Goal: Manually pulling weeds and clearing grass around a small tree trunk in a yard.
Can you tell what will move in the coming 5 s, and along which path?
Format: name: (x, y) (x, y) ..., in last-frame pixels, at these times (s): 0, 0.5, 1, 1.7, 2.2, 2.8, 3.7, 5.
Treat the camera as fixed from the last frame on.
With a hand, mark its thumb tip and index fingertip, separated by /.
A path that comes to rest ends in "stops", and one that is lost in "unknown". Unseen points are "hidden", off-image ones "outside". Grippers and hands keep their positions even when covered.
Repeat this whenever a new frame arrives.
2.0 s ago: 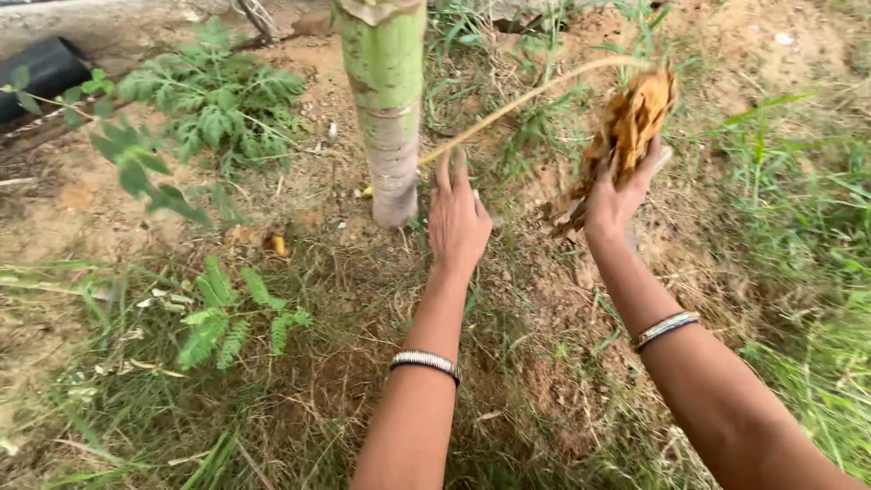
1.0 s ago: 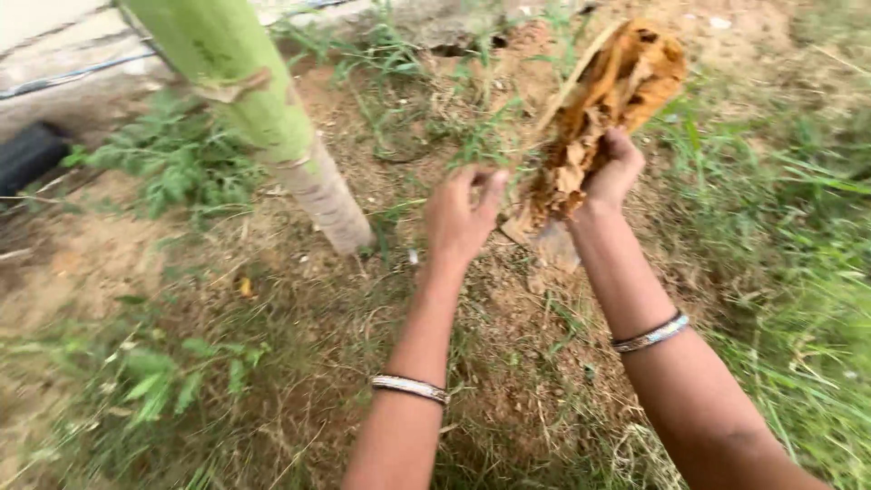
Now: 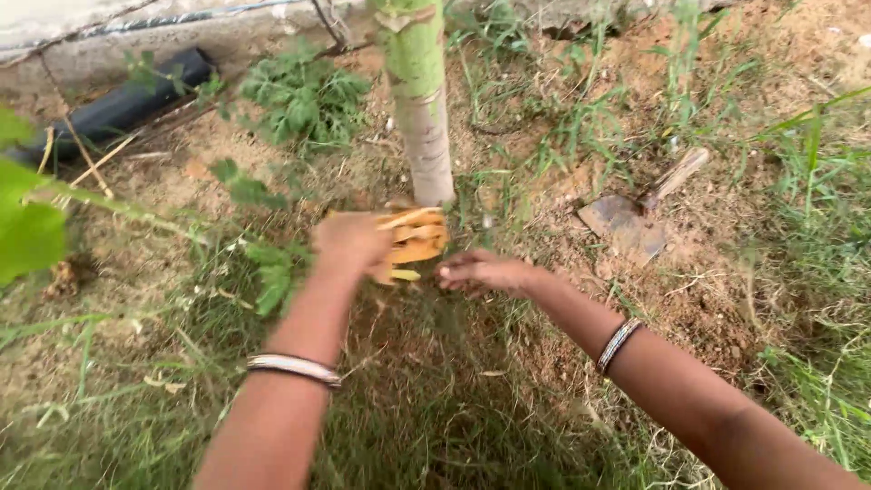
dried brown leaf with long stalk: (406, 238) (115, 332) (152, 375) stops
small hand hoe with wooden handle: (642, 211) (642, 211) (642, 211) (642, 211) (642, 211) (642, 211) (642, 211) (532, 199)
bunch of green grass and weeds: hidden hidden (492, 200) (495, 259) (462, 221) (481, 252) (596, 216) (503, 293)
left hand: (387, 242)/(369, 247) (242, 328)/(241, 301) (469, 255)/(453, 221) (475, 261)/(470, 276) (452, 225)/(441, 238) (467, 244)/(475, 249) (600, 216)/(600, 225) (475, 298)/(476, 302)
right hand: (445, 270)/(439, 263) (481, 221)/(472, 210) (517, 217)/(515, 175) (505, 265)/(503, 278) (462, 232)/(478, 200) (476, 272)/(474, 280) (626, 206)/(635, 189) (536, 162)/(538, 162)

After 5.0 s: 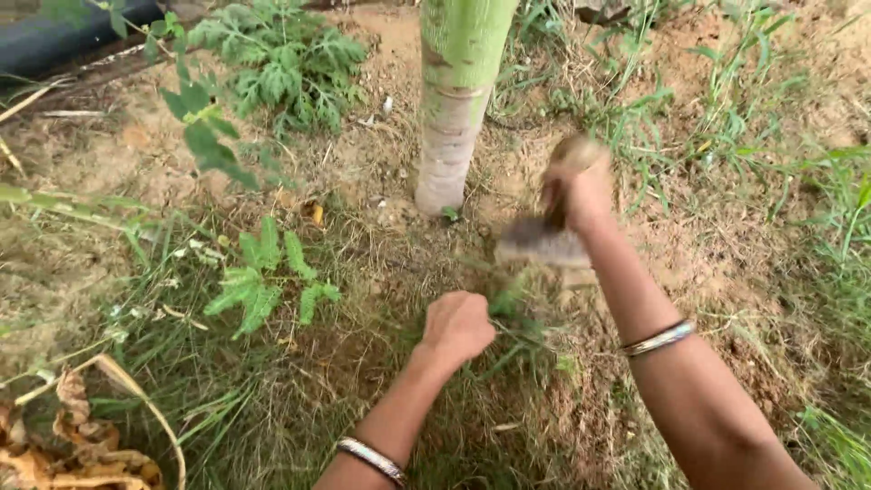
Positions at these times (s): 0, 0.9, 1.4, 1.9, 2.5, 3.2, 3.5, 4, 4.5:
small hand hoe with wooden handle: (551, 222) (525, 194) (499, 181) (526, 124) (456, 168) (451, 169) (452, 87) (472, 167) (512, 184)
bunch of green grass and weeds: (501, 320) (485, 277) (467, 282) (461, 266) (463, 245) (454, 261) (467, 252) (462, 247) (469, 257)
left hand: (468, 324)/(468, 328) (486, 293)/(476, 292) (468, 288)/(466, 291) (467, 296)/(467, 262) (475, 261)/(467, 250) (482, 266)/(461, 246) (488, 269)/(470, 237) (495, 270)/(463, 241) (515, 262)/(483, 260)
right hand: (551, 171)/(554, 171) (541, 136)/(550, 133) (519, 125)/(529, 115) (540, 84)/(550, 82) (453, 119)/(473, 99) (447, 128)/(446, 117) (449, 43)/(463, 45) (458, 124)/(476, 112) (536, 128)/(517, 141)

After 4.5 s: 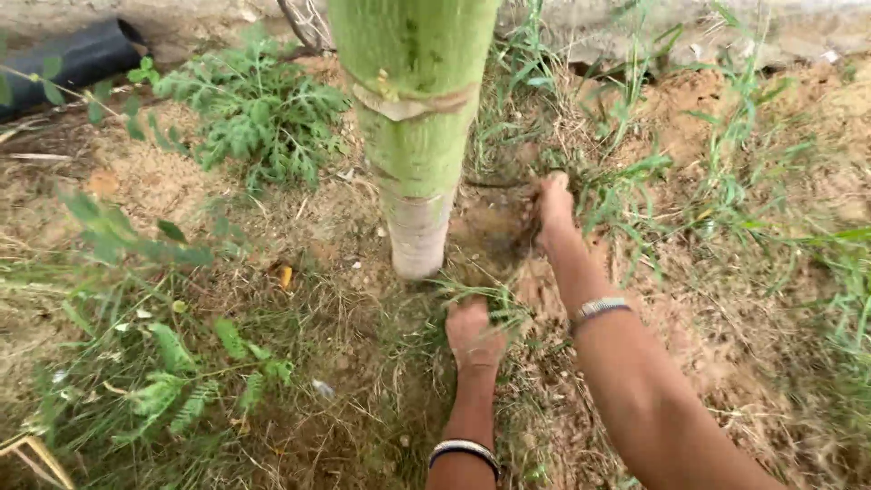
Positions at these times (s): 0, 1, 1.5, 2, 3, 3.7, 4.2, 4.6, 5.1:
small hand hoe with wooden handle: (525, 225) (529, 271) (518, 287) (543, 294) (389, 233) (401, 254) (395, 222) (401, 220) (368, 203)
bunch of green grass and weeds: (476, 302) (438, 344) (450, 325) (467, 402) (404, 344) (410, 321) (375, 279) (394, 286) (340, 270)
left hand: (524, 311)/(490, 306) (436, 368)/(426, 368) (445, 332)/(443, 333) (466, 408)/(473, 395) (404, 354)/(405, 358) (415, 345)/(413, 348) (384, 275)/(374, 267) (387, 302)/(386, 302) (329, 289)/(327, 284)
right hand: (552, 172)/(532, 184) (528, 243)/(550, 233) (556, 228)/(538, 236) (618, 211)/(600, 225) (399, 146)/(408, 174) (402, 151)/(405, 180) (415, 122)/(420, 144) (388, 145)/(391, 171) (358, 121)/(371, 160)

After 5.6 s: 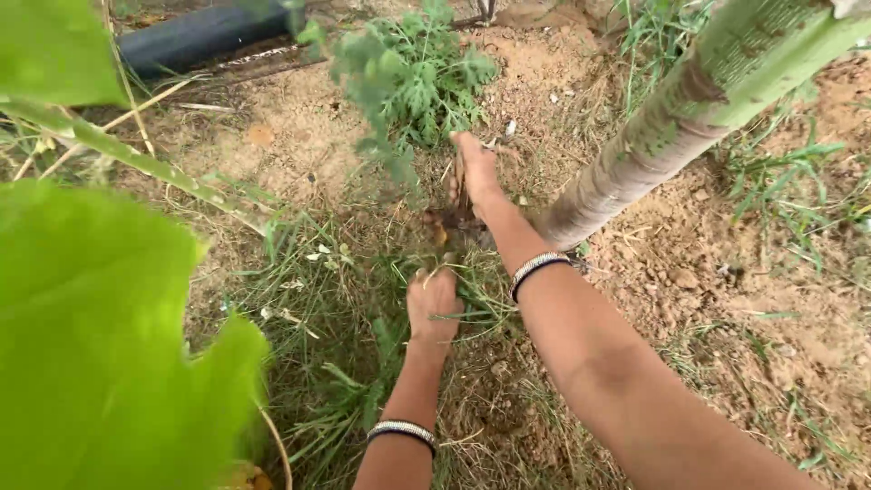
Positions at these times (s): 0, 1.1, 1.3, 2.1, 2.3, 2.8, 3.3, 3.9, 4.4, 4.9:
small hand hoe with wooden handle: (460, 207) (423, 226) (435, 205) (431, 245) (476, 162) (486, 172) (510, 197) (635, 237) (641, 230) (582, 191)
bunch of green grass and weeds: (449, 286) (435, 319) (447, 324) (432, 329) (433, 271) (432, 262) (438, 228) (549, 243) (480, 261) (421, 183)
left hand: (446, 297)/(446, 275) (444, 330)/(436, 329) (445, 322)/(440, 328) (437, 315)/(431, 303) (431, 292)/(417, 278) (445, 278)/(429, 268) (460, 235)/(452, 227) (554, 278)/(519, 250) (464, 271)/(461, 271) (429, 206)/(413, 196)
right hand: (457, 133)/(455, 161) (399, 195)/(405, 196) (433, 151)/(439, 151) (407, 211)/(421, 205) (465, 106)/(496, 103) (497, 102)/(504, 106) (485, 176)/(487, 186) (615, 244)/(630, 232) (691, 174)/(706, 179) (618, 128)/(630, 131)

